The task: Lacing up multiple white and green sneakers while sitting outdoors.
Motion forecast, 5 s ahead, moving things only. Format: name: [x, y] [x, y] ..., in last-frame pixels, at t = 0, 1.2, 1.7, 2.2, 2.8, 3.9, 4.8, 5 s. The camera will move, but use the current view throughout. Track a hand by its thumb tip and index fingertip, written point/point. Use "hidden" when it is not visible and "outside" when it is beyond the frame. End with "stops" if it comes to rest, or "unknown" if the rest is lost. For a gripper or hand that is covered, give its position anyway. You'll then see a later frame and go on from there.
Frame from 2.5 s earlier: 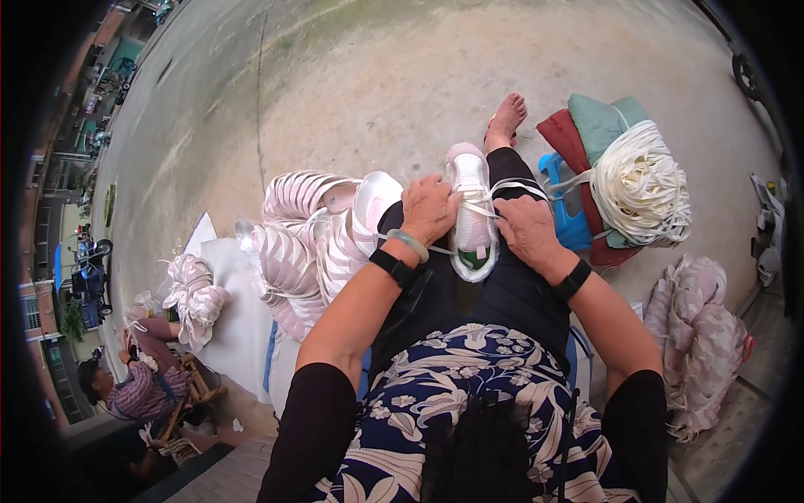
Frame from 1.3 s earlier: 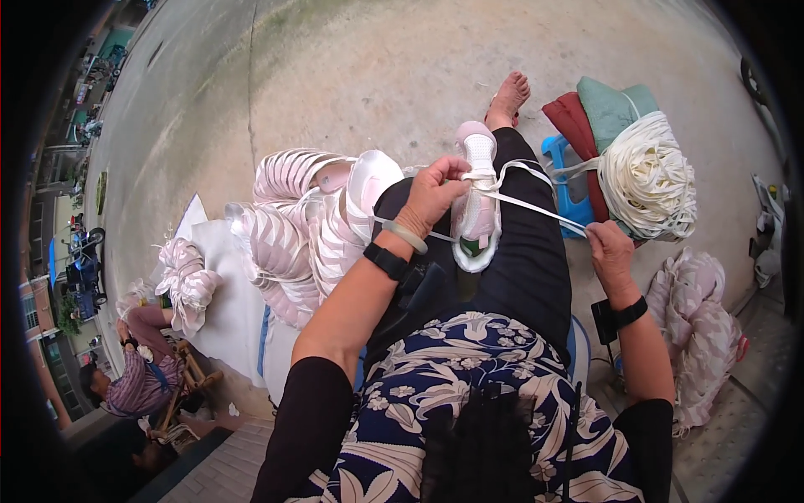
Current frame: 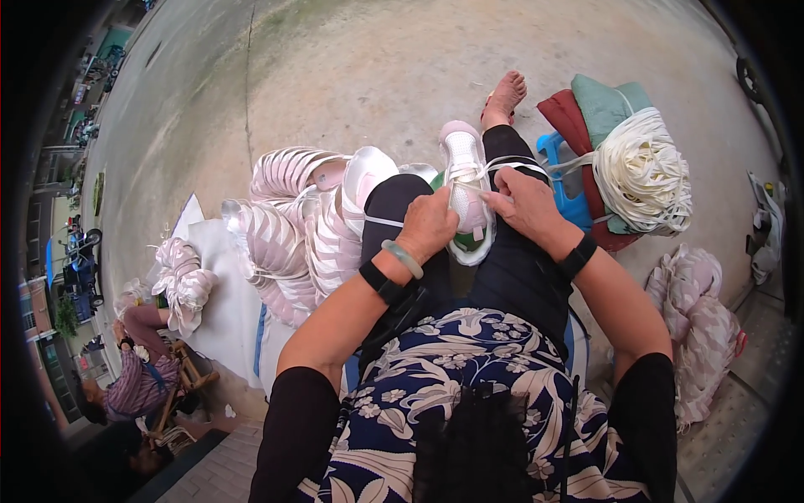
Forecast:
white and pink sneaker upper: [466, 195] [470, 165] [463, 194] [467, 194] [470, 194] [465, 194] stops
white flat shoelace: [481, 172] [493, 169] [443, 190] [467, 185] [472, 182] [453, 189] [443, 179] [443, 184]
left hand: [449, 208]/[449, 198] [476, 185]/[471, 185] [278, 292]/[280, 294] [414, 216]/[414, 199] [460, 198]/[450, 196] [356, 236]/[349, 239] [339, 192]/[343, 185] [344, 210]/[352, 210]
right hand: [489, 200]/[502, 191] [487, 199]/[494, 192] [480, 201]/[493, 191] [505, 144]/[502, 140] [489, 176]/[498, 181] [482, 178]/[484, 177] [480, 195]/[487, 190] [473, 184]/[484, 182]

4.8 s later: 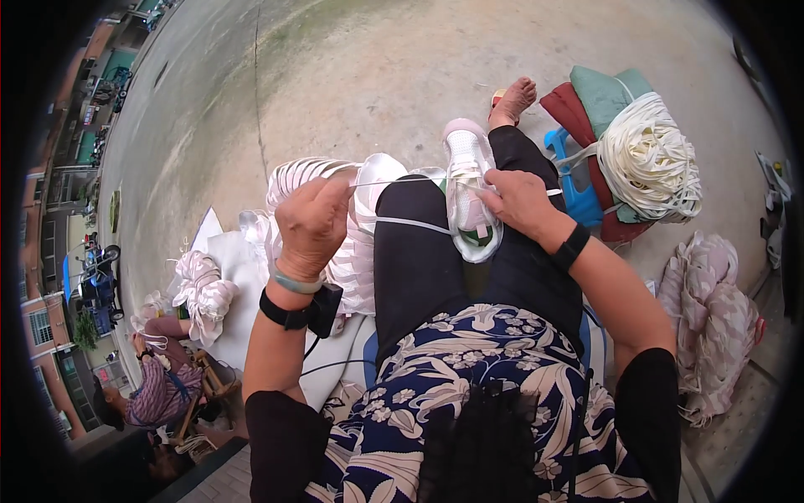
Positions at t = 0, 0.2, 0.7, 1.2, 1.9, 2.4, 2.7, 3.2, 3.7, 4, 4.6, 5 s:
white flat shoelace: [446, 179] [446, 183] [457, 187] [469, 185] [475, 188] [464, 177] [479, 186] [456, 184] [459, 184] [461, 183] stops
left hand: [345, 197]/[348, 190] [351, 214]/[358, 213] [339, 259]/[345, 252] [449, 205]/[438, 189] [457, 190]/[448, 190] [426, 193]/[423, 199] [372, 240]/[370, 241] [246, 272]/[249, 272] [364, 236]/[362, 253] [435, 216]/[437, 231] [465, 206]/[472, 213] [433, 208]/[444, 211]
right hand: [485, 193]/[492, 187] [477, 182]/[488, 180] [501, 194]/[504, 187] [510, 199]/[521, 203] [523, 213]/[528, 214] [549, 190]/[545, 187] [637, 205]/[637, 205] [713, 208]/[713, 198] [576, 214]/[576, 226] [517, 212]/[522, 223] [505, 178]/[508, 180] [495, 182]/[497, 185]

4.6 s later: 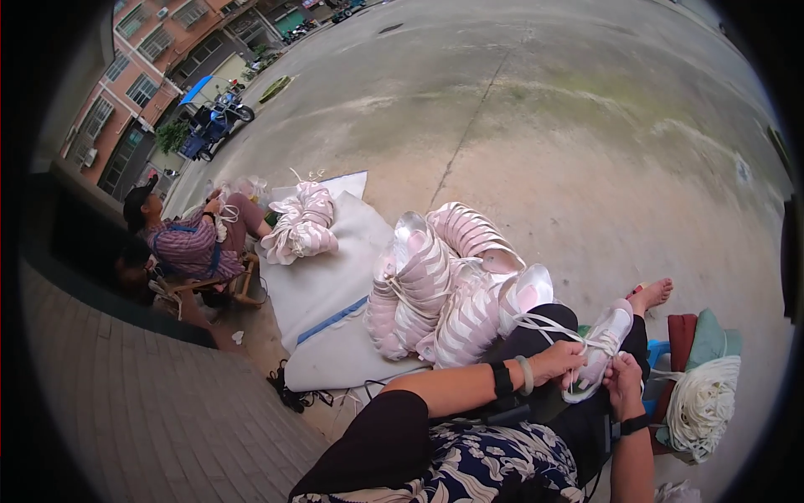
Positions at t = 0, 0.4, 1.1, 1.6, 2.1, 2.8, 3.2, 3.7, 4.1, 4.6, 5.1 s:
white and pink sneaker upper: [601, 350] [596, 347] [599, 349] [598, 349] [596, 349] [596, 348] [598, 348] [601, 346] [604, 347] [611, 333] [600, 348]
white flat shoelace: [597, 342] [596, 340] [597, 340] [595, 340] [595, 340] [595, 340] [596, 340] [598, 339] [599, 342] [616, 347] [597, 353]
left hand: [586, 358]/[585, 365] [569, 345]/[570, 350] [579, 348]/[578, 350] [580, 344]/[575, 347] [578, 335]/[579, 334] [577, 324]/[578, 320] [582, 331]/[583, 323] [583, 355]/[587, 329] [580, 357]/[582, 340] [582, 348]/[584, 342] [577, 348]/[580, 341]
right hand: [614, 354]/[615, 357] [610, 353]/[609, 356] [608, 354]/[608, 354] [601, 349]/[604, 354] [603, 347]/[607, 356] [597, 357]/[606, 362] [597, 358]/[606, 362] [595, 361]/[604, 364] [600, 363]/[606, 364] [587, 344]/[589, 345] [620, 408]/[621, 410]

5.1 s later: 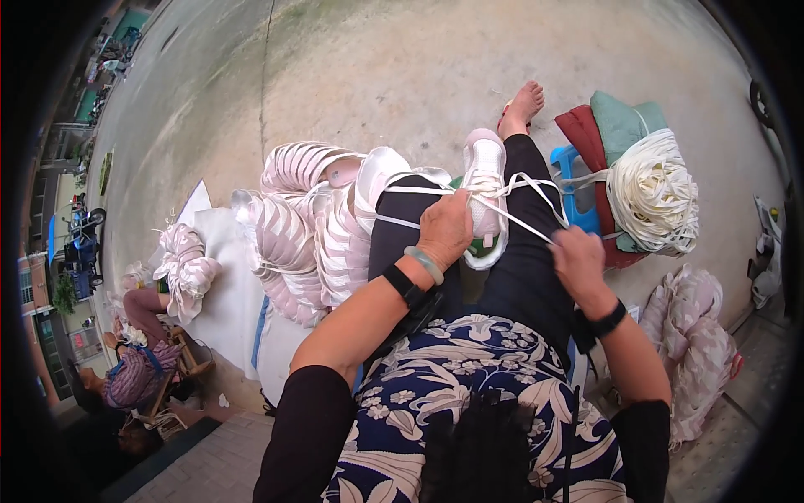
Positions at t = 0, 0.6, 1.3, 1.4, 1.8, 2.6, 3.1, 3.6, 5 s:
white and pink sneaker upper: [485, 199] [497, 203] [499, 200] [499, 202] [492, 201] [490, 203] [514, 229] stops
white flat shoelace: [495, 201] [504, 198] [487, 186] [486, 188] [492, 195] [501, 205] [569, 260] [513, 253] [520, 224]
left hand: [467, 209]/[466, 198] [479, 196]/[481, 182] [425, 160]/[430, 152] [427, 165]/[432, 159] [457, 184]/[457, 178] [462, 197]/[459, 175] [576, 231]/[563, 230] [593, 340]/[578, 329] [432, 220]/[411, 219]
right hand: [561, 246]/[564, 248] [563, 250]/[567, 237] [506, 213]/[508, 208] [512, 218]/[514, 216] [589, 238]/[589, 239] [580, 285]/[558, 307] [636, 316]/[641, 313] [640, 351]/[646, 344] [594, 249]/[592, 253]

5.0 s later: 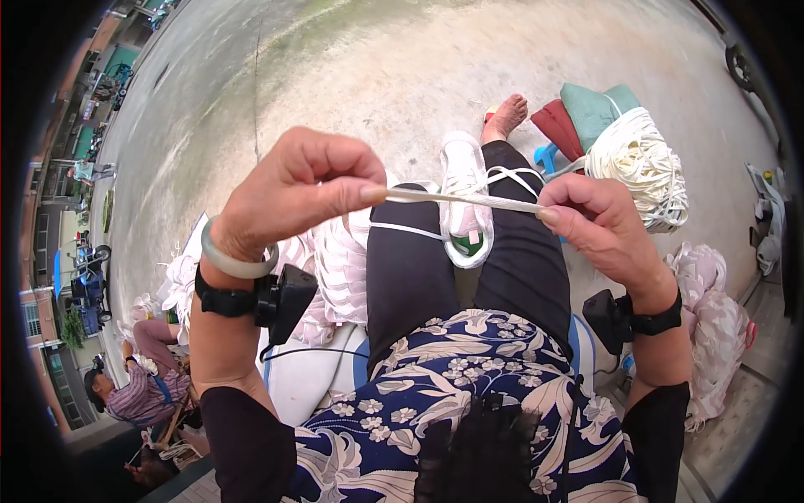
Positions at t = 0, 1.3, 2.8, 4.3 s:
white flat shoelace: [467, 197] [486, 225] [480, 192] [444, 182]
left hand: [386, 201]/[373, 206] [450, 210]/[451, 203] [451, 211]/[454, 194] [363, 191]/[370, 194]
right hand: [548, 213]/[549, 219] [672, 240]/[671, 250] [517, 196]/[521, 199] [528, 169]/[529, 180]

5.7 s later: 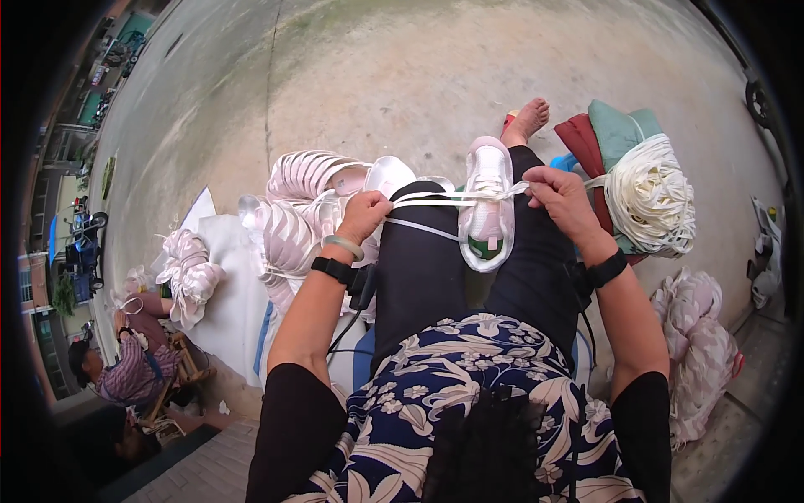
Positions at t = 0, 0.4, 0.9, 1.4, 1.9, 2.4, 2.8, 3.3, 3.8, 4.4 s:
white flat shoelace: [479, 195] [488, 193] [500, 190] [515, 190] [515, 191] [508, 189] [513, 190] [514, 192] [514, 190] [508, 199]
left hand: [389, 207]/[387, 209] [454, 188]/[454, 163] [492, 194]/[492, 191] [484, 213]/[479, 213] [470, 215]/[469, 213] [475, 211]/[472, 212] [474, 211]/[470, 211] [478, 212]/[475, 211] [482, 211]/[477, 208] [463, 218]/[469, 190]
right hand: [533, 186]/[524, 182] [516, 187]/[509, 178] [512, 190]/[508, 179] [498, 222]/[507, 203] [502, 223]/[502, 216] [496, 217]/[495, 209] [495, 221]/[496, 210] [499, 218]/[498, 212] [494, 211]/[497, 209] [570, 203]/[571, 202]

